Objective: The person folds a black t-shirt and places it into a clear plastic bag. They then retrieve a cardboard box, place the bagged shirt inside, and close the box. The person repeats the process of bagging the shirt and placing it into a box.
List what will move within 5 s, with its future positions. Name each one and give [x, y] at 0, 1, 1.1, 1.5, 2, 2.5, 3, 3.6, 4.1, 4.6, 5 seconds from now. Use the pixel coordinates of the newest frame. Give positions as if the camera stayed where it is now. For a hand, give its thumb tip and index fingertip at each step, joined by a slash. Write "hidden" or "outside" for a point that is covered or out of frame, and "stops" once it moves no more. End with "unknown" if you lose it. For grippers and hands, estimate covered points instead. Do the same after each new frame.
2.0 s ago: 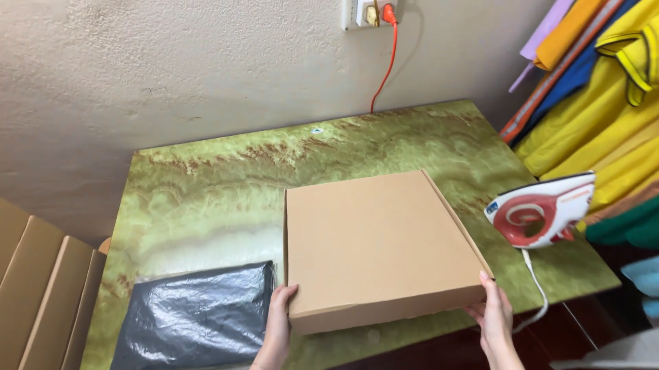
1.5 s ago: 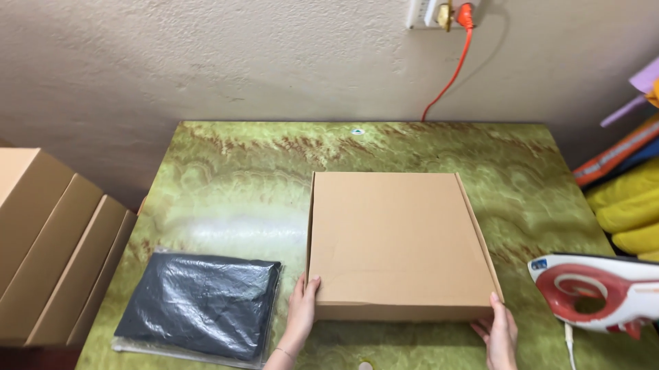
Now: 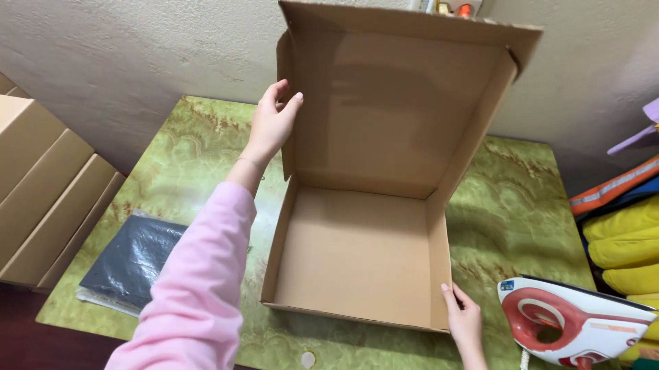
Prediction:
cardboard box with hinged lid: [366, 200] [375, 195] [375, 195] [375, 195] [375, 195] [375, 195] [375, 195] [375, 195] [366, 193] [362, 261] [359, 260]
black t-shirt in clear plastic bag: [129, 262] [129, 262] [129, 262] [129, 262] [153, 271] [240, 256] [358, 248] [353, 241] [353, 241] hidden hidden
left hand: [298, 96]/[286, 82] [189, 276]/[189, 264] [150, 280]/[154, 271] [92, 259]/[97, 254] [114, 247]/[124, 254] [175, 246]/[186, 247] [298, 238]/[292, 228] [305, 162]/[296, 147] [260, 157]/[275, 150] [242, 279]/[271, 277] [260, 296]/[260, 285]
right hand: [445, 288]/[446, 282] [397, 259]/[399, 248] [342, 260]/[341, 250] [227, 282]/[251, 264] [227, 278]/[234, 278] [323, 265]/[334, 256] [423, 255]/[431, 247] [449, 286]/[465, 268] [444, 275]/[449, 263] [467, 272]/[457, 261] [445, 303]/[445, 304]

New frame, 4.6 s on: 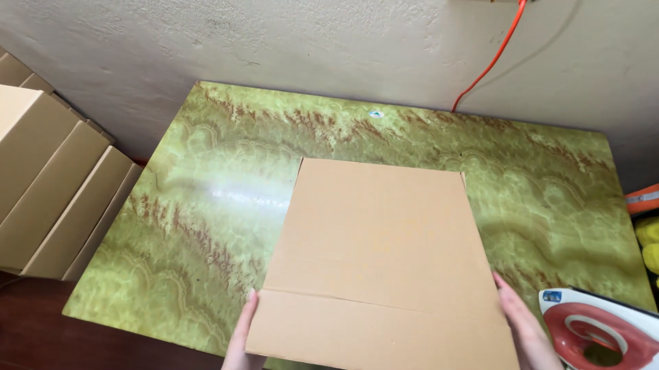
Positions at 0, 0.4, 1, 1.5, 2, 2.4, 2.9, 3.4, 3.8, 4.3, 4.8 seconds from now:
cardboard box with hinged lid: [381, 265] [376, 260] [396, 202] [390, 203] [338, 242] [286, 224] [177, 329] outside outside outside outside
left hand: [253, 292]/[284, 286] [273, 303]/[273, 288] [234, 219]/[238, 188] [222, 190]/[235, 159] [180, 269]/[198, 231] [193, 308]/[196, 298] outside outside outside outside outside
right hand: [505, 291]/[490, 274] [471, 314]/[470, 313] [575, 226]/[557, 181] [583, 186]/[533, 160] [479, 257]/[498, 204] [379, 242]/[379, 234] [270, 305]/[269, 289] outside outside outside outside

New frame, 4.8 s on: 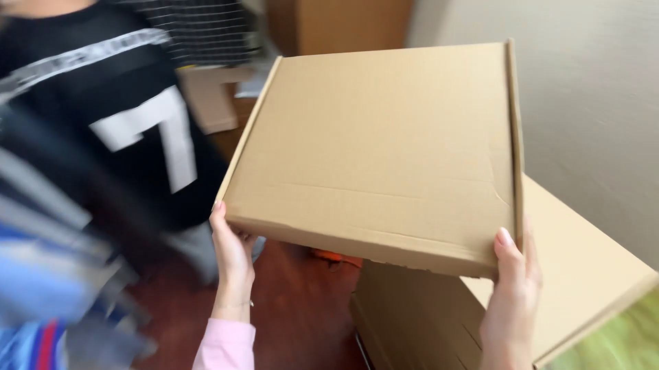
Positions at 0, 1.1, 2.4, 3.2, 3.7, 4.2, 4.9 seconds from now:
cardboard box with hinged lid: [381, 159] [529, 238] [520, 210] stops
left hand: [220, 206]/[235, 195] [393, 153]/[401, 163] outside outside outside unknown
right hand: [503, 236]/[511, 200] [572, 329]/[575, 315] unknown

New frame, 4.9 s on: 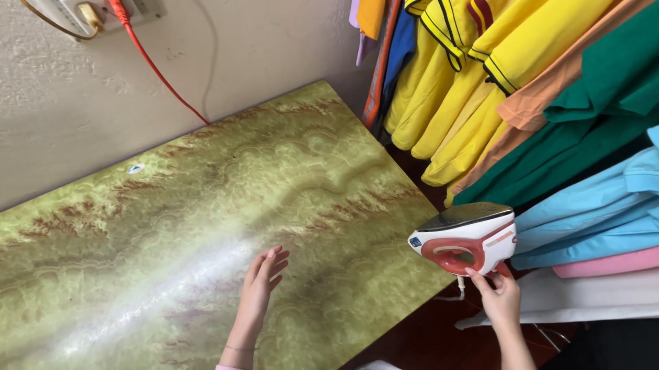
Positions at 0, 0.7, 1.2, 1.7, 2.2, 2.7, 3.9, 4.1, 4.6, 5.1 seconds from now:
red and white clothes iron: [465, 242] [445, 238] stops
left hand: [271, 253]/[283, 248] [127, 320]/[143, 303] outside/[33, 363] outside outside unknown
right hand: [470, 271]/[477, 266] [315, 239]/[311, 233] [229, 240]/[228, 230] [197, 245]/[195, 244] outside outside unknown

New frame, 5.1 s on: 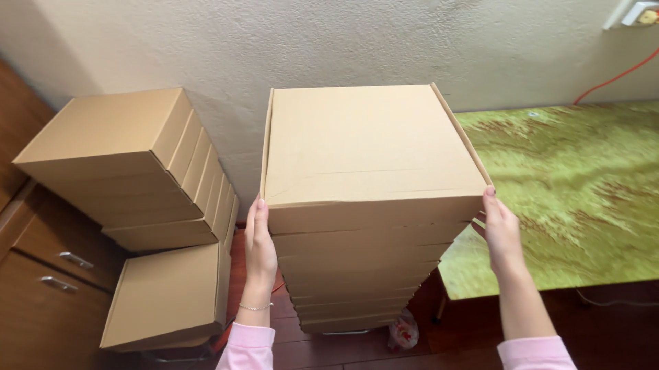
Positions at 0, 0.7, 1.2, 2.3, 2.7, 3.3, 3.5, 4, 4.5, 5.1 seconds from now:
cardboard box with hinged lid: [369, 154] [419, 179] [633, 207] [574, 183] [544, 153] [514, 152] [519, 157] [534, 156] [535, 121] [516, 109]
left hand: [261, 200]/[264, 192] [300, 214]/[306, 223] [514, 195]/[505, 201] [520, 186]/[517, 194] [508, 159]/[494, 166] [490, 168]/[471, 174] [493, 171]/[476, 185] [531, 155]/[526, 162] [534, 64]/[519, 65] [483, 64]/[491, 40]
right hand: [492, 187]/[483, 193] [565, 221]/[572, 248] outside outside [639, 155]/[642, 168] [590, 173]/[591, 177] [594, 168]/[587, 176] [609, 194]/[600, 199] [596, 166]/[590, 173] [594, 169]/[586, 174]

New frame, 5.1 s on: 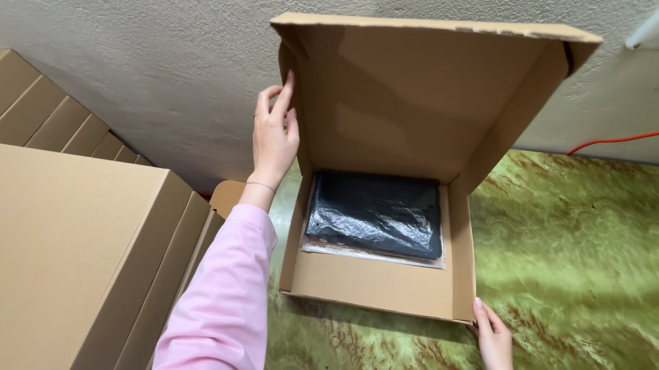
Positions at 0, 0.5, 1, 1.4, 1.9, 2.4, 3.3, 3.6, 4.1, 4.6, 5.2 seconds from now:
black t-shirt in clear plastic bag: [375, 218] [375, 218] [375, 218] [376, 217] [381, 220] [414, 233] outside outside [627, 361] [619, 356] outside
left hand: [288, 115]/[291, 77] [309, 134]/[304, 113] [319, 191]/[312, 175] [330, 218]/[307, 217] [346, 207]/[349, 214] [446, 258]/[428, 254] outside outside outside/[544, 342] outside outside
right hand: [477, 303]/[475, 299] [475, 303]/[474, 300] [475, 301]/[474, 298] [475, 301]/[474, 298] [472, 301]/[475, 296] [506, 334]/[505, 313] outside outside outside outside outside

